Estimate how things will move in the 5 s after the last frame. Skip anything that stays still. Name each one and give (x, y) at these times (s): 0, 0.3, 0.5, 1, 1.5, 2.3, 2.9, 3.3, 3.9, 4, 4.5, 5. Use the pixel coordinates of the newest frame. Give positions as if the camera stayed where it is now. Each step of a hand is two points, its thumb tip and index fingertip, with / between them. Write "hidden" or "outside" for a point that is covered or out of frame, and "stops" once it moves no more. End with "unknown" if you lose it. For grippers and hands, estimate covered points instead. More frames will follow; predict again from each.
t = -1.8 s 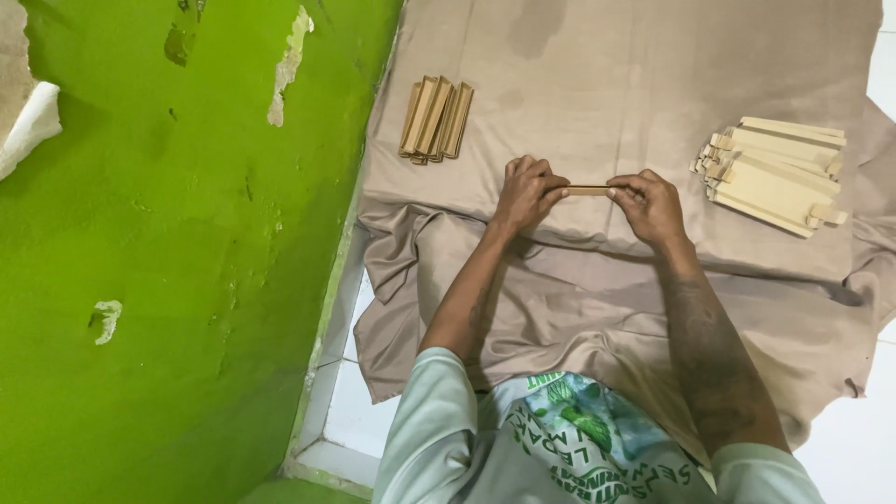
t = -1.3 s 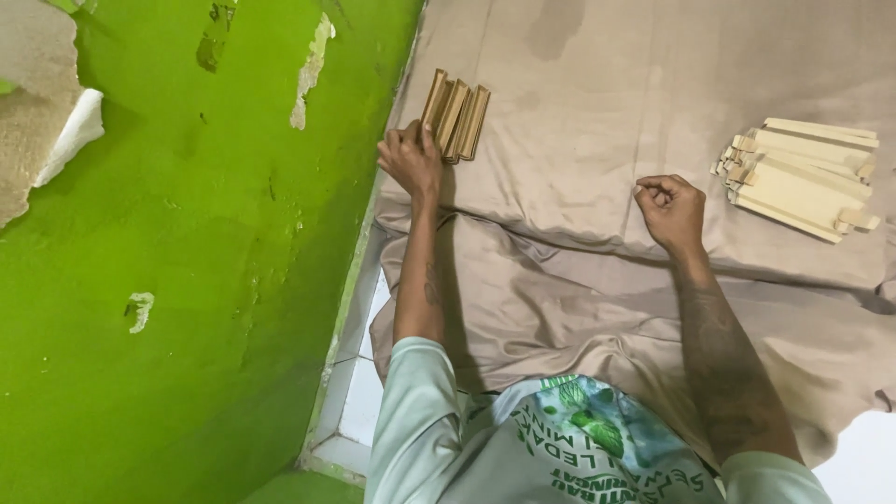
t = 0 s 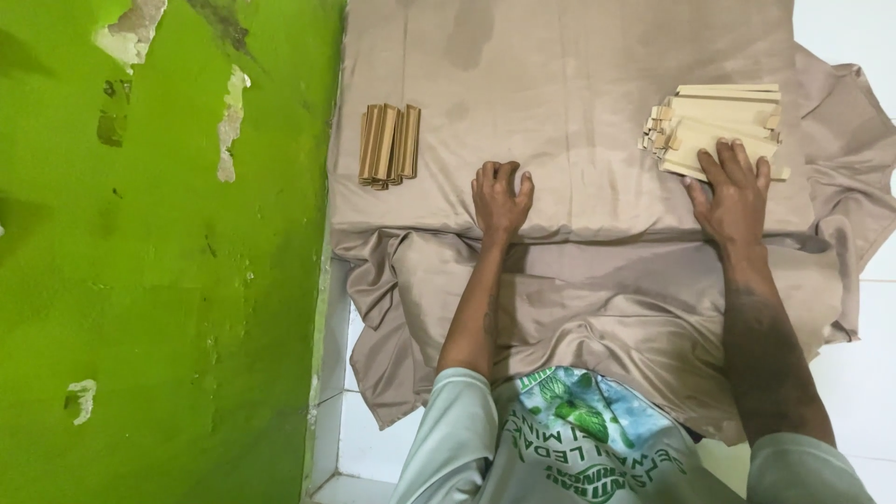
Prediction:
cream cardboard box blank: (718, 154) (718, 158) (718, 161) (580, 160) (563, 169) stops
left hand: (524, 174)/(517, 166) (524, 175)/(517, 166) (524, 174)/(517, 165) (537, 194)/(542, 156) (535, 196)/(525, 185) (520, 186)/(521, 172) (530, 189)/(524, 178) (534, 185)/(535, 177) (525, 185)/(530, 173) (536, 186)/(529, 169) (539, 184)/(525, 157) (546, 189)/(542, 181)
right hand: (687, 179)/(700, 153) (702, 174)/(701, 163) (691, 180)/(695, 173) (564, 184)/(563, 175) (593, 192)/(604, 174) (590, 187)/(600, 172) (598, 174)/(601, 171) (597, 177)/(585, 178) (601, 189)/(596, 185) (589, 194)/(576, 187) (587, 191)/(576, 182) (583, 183)/(571, 177)

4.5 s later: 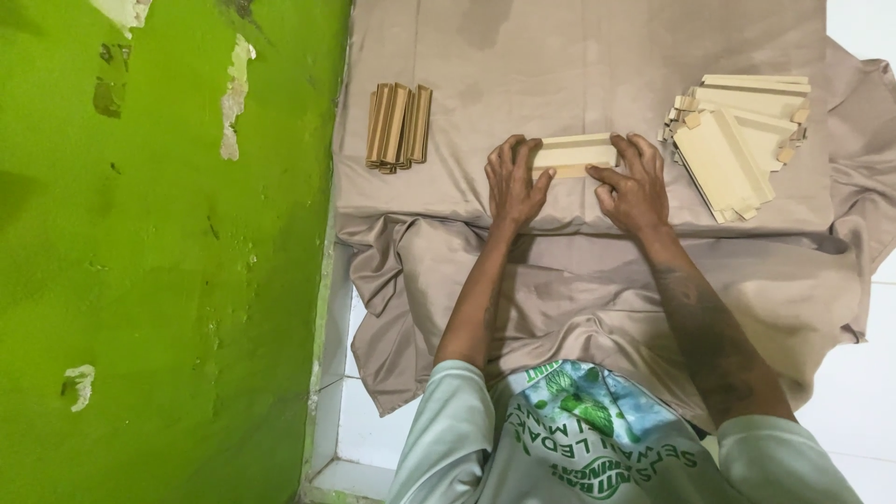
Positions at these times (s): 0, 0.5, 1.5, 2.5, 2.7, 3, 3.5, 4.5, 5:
cream cardboard box blank: (574, 157) (574, 155) (571, 156) (573, 153) (571, 156) (562, 159) (578, 176) (581, 157) (575, 154)
left hand: (552, 172)/(540, 143) (559, 178)/(556, 170) (549, 181)/(543, 183) (573, 185)/(547, 147) (572, 182)/(541, 143) (559, 186)/(549, 150) (550, 183)/(557, 158) (548, 173)/(539, 178) (553, 180)/(561, 177)
right hand: (601, 181)/(590, 171) (598, 173)/(586, 166) (597, 180)/(609, 172) (574, 232)/(574, 191) (581, 207)/(601, 154) (585, 188)/(582, 169) (599, 184)/(585, 165) (616, 166)/(616, 157) (599, 180)/(582, 176)

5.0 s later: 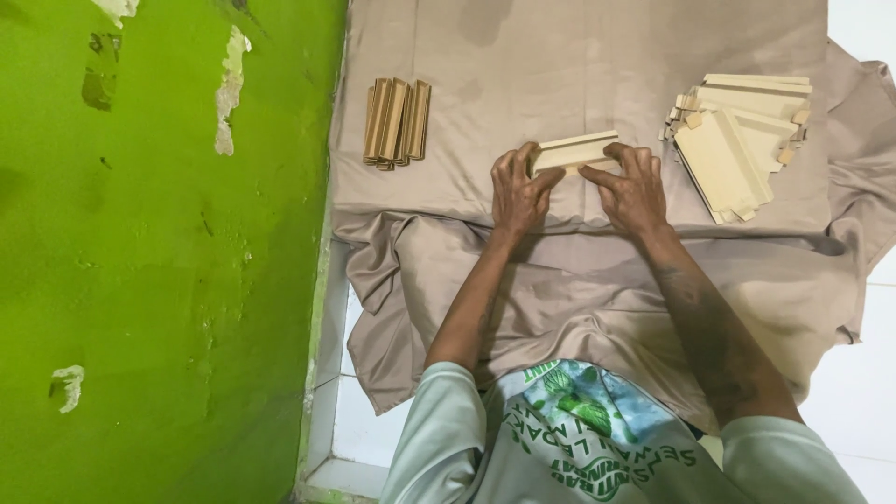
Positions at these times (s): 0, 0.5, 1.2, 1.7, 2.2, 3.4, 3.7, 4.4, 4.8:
cream cardboard box blank: (575, 153) (577, 155) (573, 156) (581, 158) (578, 159) (577, 162) (573, 164) (575, 164) (582, 176)
left hand: (553, 179)/(560, 176) (544, 179)/(536, 179) (555, 192)/(565, 172) (541, 185)/(537, 174) (547, 189)/(539, 174) (550, 176)/(528, 159) (545, 178)/(524, 150) (541, 180)/(542, 168) (545, 198)/(543, 193)
right hand: (599, 179)/(582, 175) (606, 170)/(613, 169) (589, 180)/(569, 173) (611, 176)/(615, 171) (600, 178)/(603, 172) (575, 177)/(625, 145) (598, 176)/(623, 144) (606, 161)/(615, 151) (610, 176)/(611, 160)

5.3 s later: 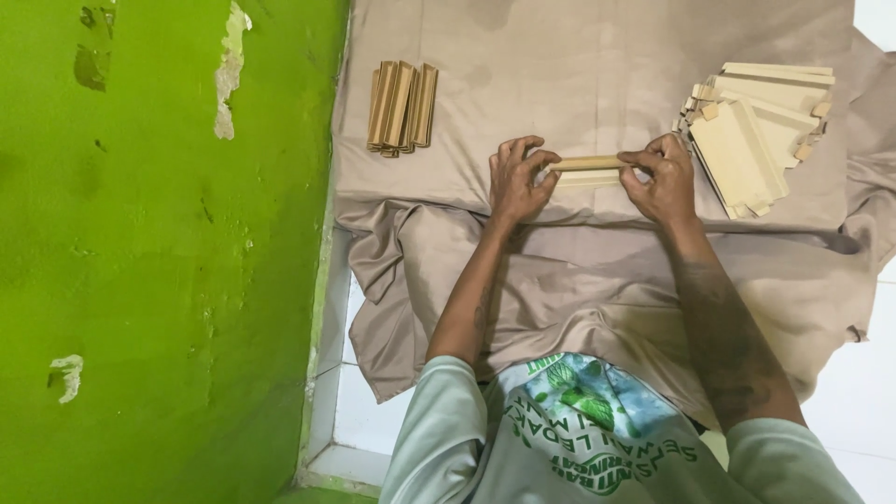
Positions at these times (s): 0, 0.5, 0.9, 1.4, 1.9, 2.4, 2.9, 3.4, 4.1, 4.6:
left hand: (556, 176)/(556, 162) (546, 167)/(552, 163) (549, 173)/(550, 170) (559, 176)/(555, 170) (560, 179)/(560, 165) (558, 183)/(551, 163) (549, 157)/(540, 169) (547, 174)/(554, 169) stops
right hand: (624, 166)/(622, 156) (642, 160)/(627, 152) (643, 161)/(628, 163) (632, 176)/(599, 169) (651, 176)/(623, 166) (648, 172)/(644, 148) (603, 171)/(607, 157) (613, 166)/(613, 159) (610, 175)/(609, 157) (623, 173)/(618, 169)

